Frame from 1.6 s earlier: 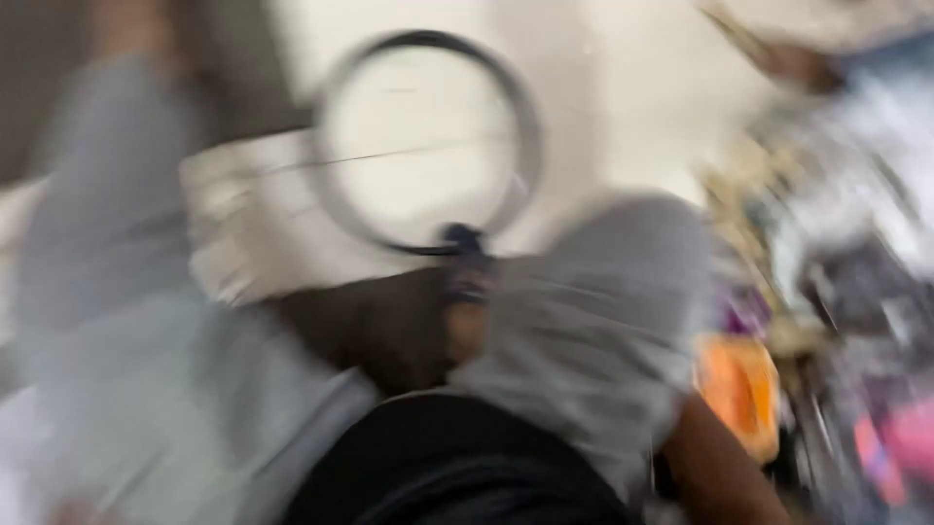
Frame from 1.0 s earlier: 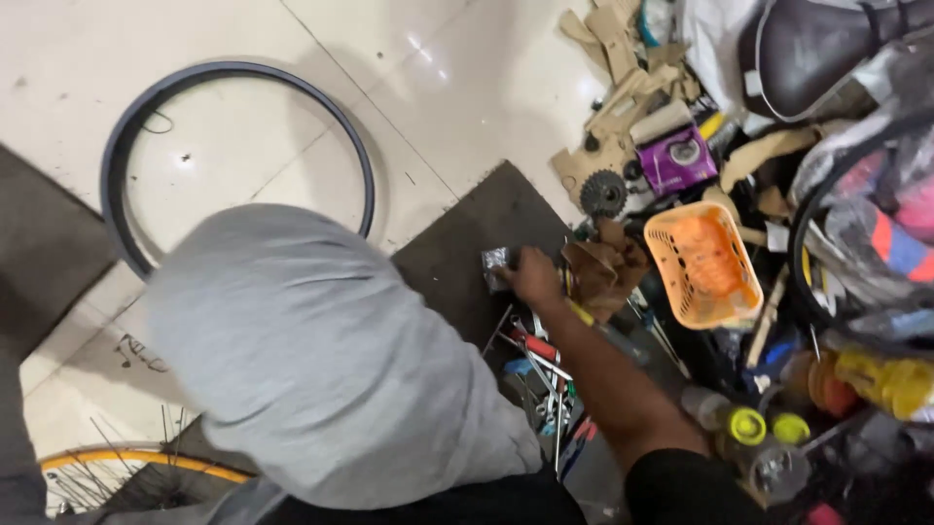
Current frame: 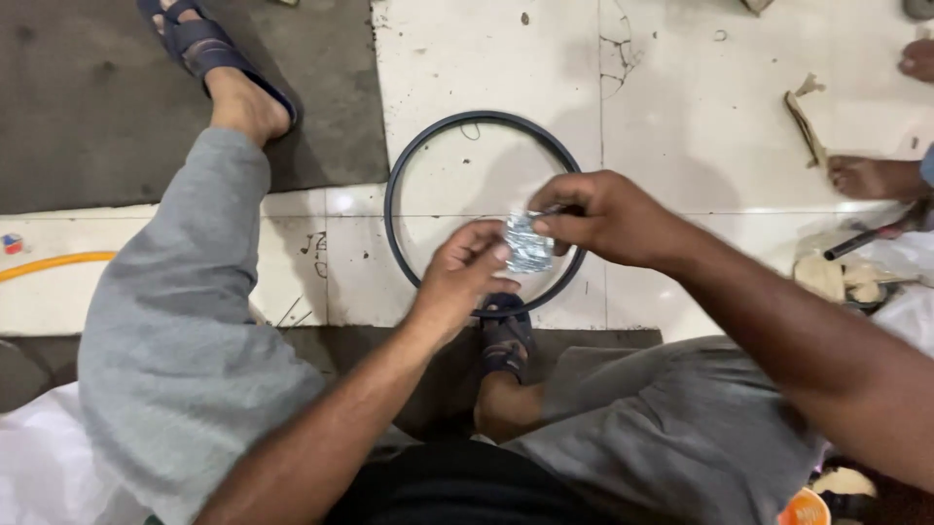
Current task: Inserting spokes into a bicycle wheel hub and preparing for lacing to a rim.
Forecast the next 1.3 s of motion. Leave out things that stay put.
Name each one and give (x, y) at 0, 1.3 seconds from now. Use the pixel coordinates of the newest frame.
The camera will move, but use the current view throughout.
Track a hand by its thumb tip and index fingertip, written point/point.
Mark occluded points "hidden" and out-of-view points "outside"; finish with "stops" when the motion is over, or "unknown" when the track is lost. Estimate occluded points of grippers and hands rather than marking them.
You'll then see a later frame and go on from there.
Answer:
small clear bag of spoke nipples: (527, 244) (481, 244)
left hand: (505, 248)/(510, 231) (489, 243)/(491, 232)
right hand: (540, 231)/(531, 221) (509, 247)/(506, 235)

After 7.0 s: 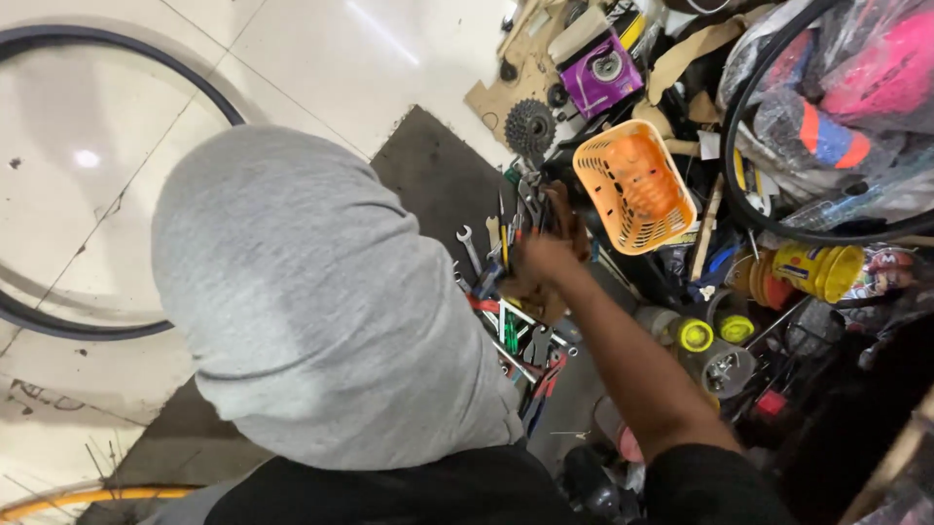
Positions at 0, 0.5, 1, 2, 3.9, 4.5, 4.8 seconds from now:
brown rag: (559, 241) (481, 288) (481, 288) hidden hidden hidden hidden
green-handled screwdriver: hidden hidden (543, 79) outside hidden hidden hidden
right hand: (519, 255)/(522, 248) (508, 191)/(512, 179) (590, 45)/(609, 15) outside unknown

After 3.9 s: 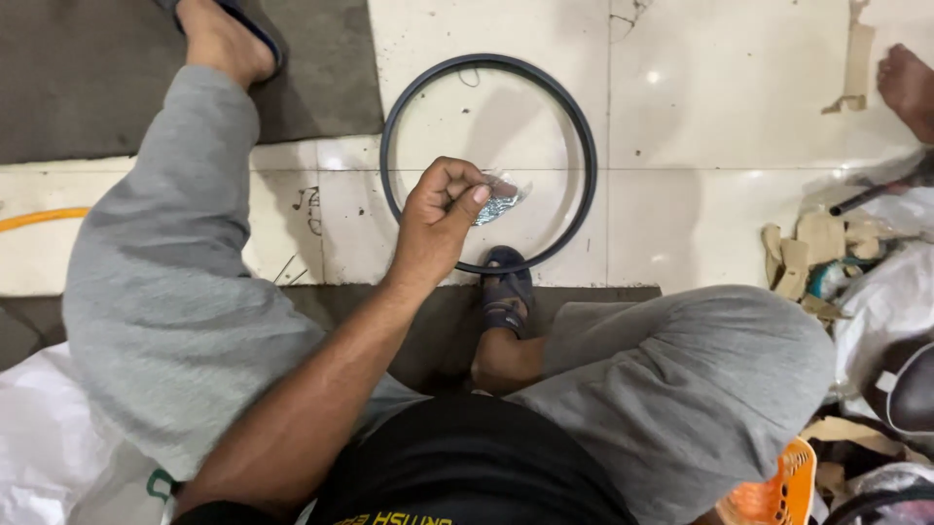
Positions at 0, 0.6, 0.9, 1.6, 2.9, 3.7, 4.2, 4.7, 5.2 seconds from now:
small clear bag of spoke nipples: (496, 203) (525, 214) (518, 213) (520, 222) (512, 212) (504, 201) (500, 196) (608, 171) (671, 205)
left hand: (484, 189)/(483, 183) (515, 203)/(516, 195) (515, 207)/(515, 201) (512, 196)/(513, 190) (539, 217)/(543, 195) (536, 215)/(543, 211) (516, 211)/(518, 169) (605, 199)/(622, 127) (554, 206)/(559, 151)

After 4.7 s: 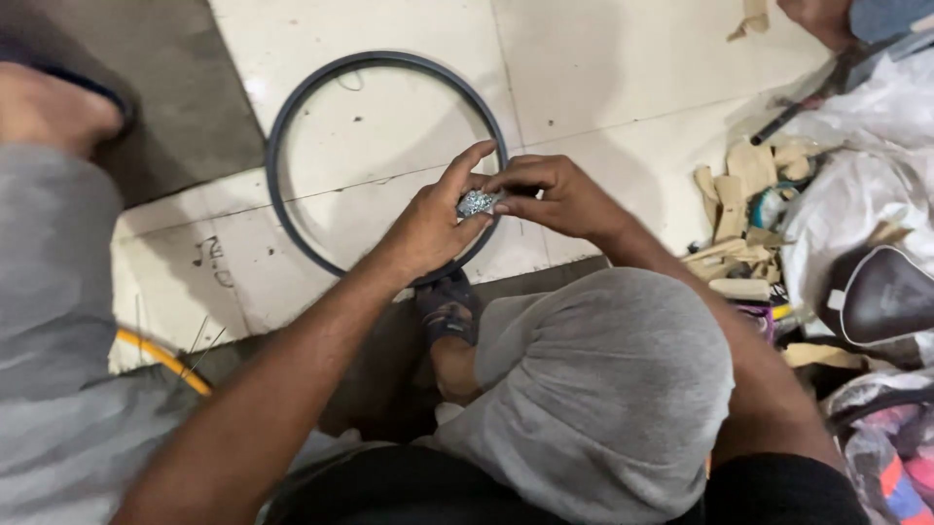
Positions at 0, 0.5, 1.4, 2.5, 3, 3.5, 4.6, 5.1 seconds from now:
small clear bag of spoke nipples: (476, 203) (578, 214) (565, 232) (584, 217) stops
black wheel hub with spokes: hidden hidden hidden hidden (71, 479) (124, 445) outside outside
left hand: (492, 220)/(492, 140) (453, 224)/(446, 161) (381, 230)/(368, 187) outside (70, 483)/(25, 496) (115, 426)/(48, 449) outside outside
right hand: (499, 214)/(483, 192) (587, 195)/(586, 195) (563, 228)/(563, 204) unknown

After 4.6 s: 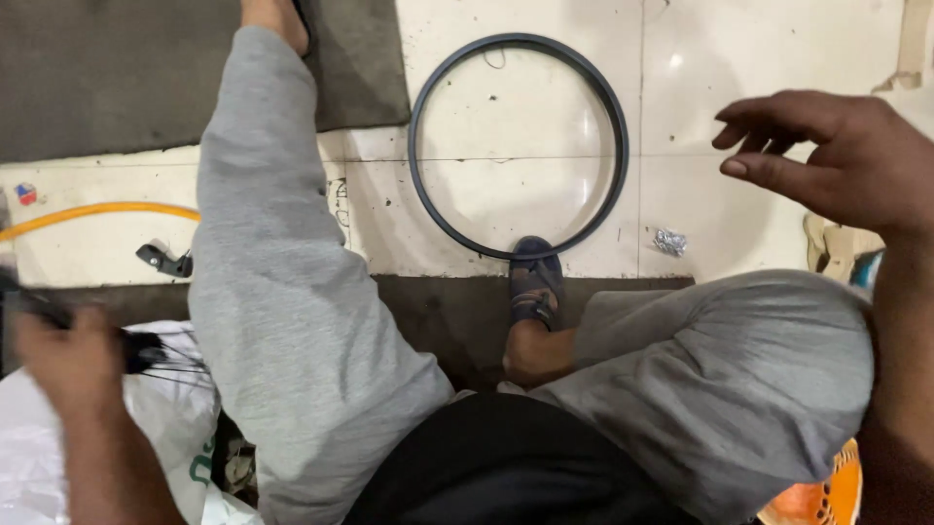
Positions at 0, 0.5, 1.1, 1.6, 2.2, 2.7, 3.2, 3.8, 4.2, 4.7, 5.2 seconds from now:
black wheel hub with spokes: (131, 351) (147, 65) (522, 110) (522, 106) (543, 154) (523, 120) (481, 124) (540, 104) (539, 119) (595, 119) (586, 144)
single black spoke: hidden hidden hidden hidden hidden (578, 166) (578, 166) (653, 135) (757, 90) outside (768, 26)
left hand: (93, 305)/(79, 299) outside outside/(523, 18) (526, 1)/(507, 23) (545, 77)/(571, 68) (528, 34)/(528, 52) (491, 34)/(487, 56) outside/(508, 70) outside/(483, 56) outside/(497, 17) outside
right hand: (731, 168)/(724, 120) (739, 163)/(732, 96) (607, 77)/(581, 81) (567, 124)/(559, 121) (566, 42)/(582, 42) (574, 86)/(571, 59) (604, 156)/(597, 147) (582, 179)/(577, 168) (692, 72)/(689, 53) outside (686, 83)/(663, 21)

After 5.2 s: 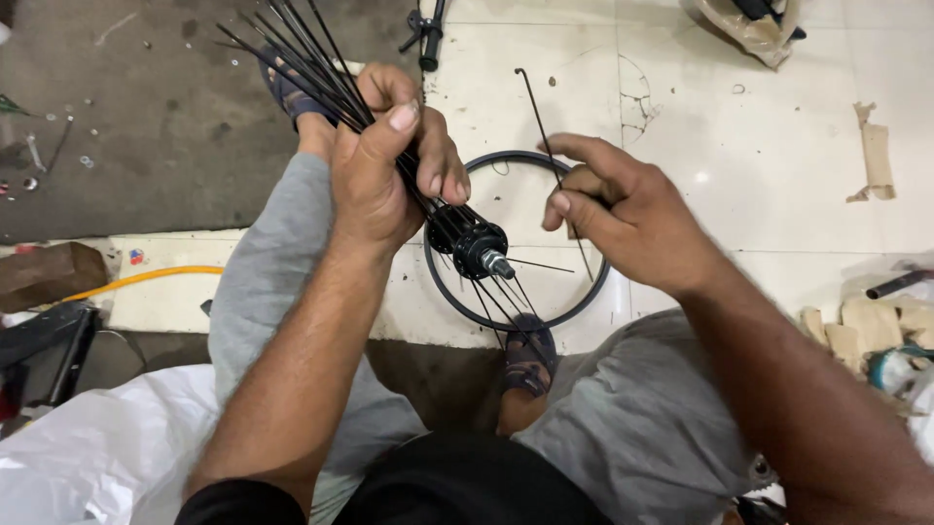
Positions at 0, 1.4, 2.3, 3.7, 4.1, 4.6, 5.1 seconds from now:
black wheel hub with spokes: (468, 241) (445, 223) (454, 229) (508, 166) (544, 148) (530, 238) (526, 241)
single black spoke: (556, 172) (556, 270) (562, 270) hidden hidden hidden hidden
left hand: (409, 108)/(409, 111) (374, 114)/(380, 112) (397, 117)/(400, 120) outside/(511, 39) (498, 65)/(503, 84) (521, 194)/(491, 190) (499, 338)/(500, 325)
right hand: (561, 201)/(544, 162) (608, 300)/(573, 293) (522, 271)/(505, 264) (524, 300)/(469, 237) (555, 221)/(556, 215) (532, 277)/(538, 274) (523, 277)/(531, 276)

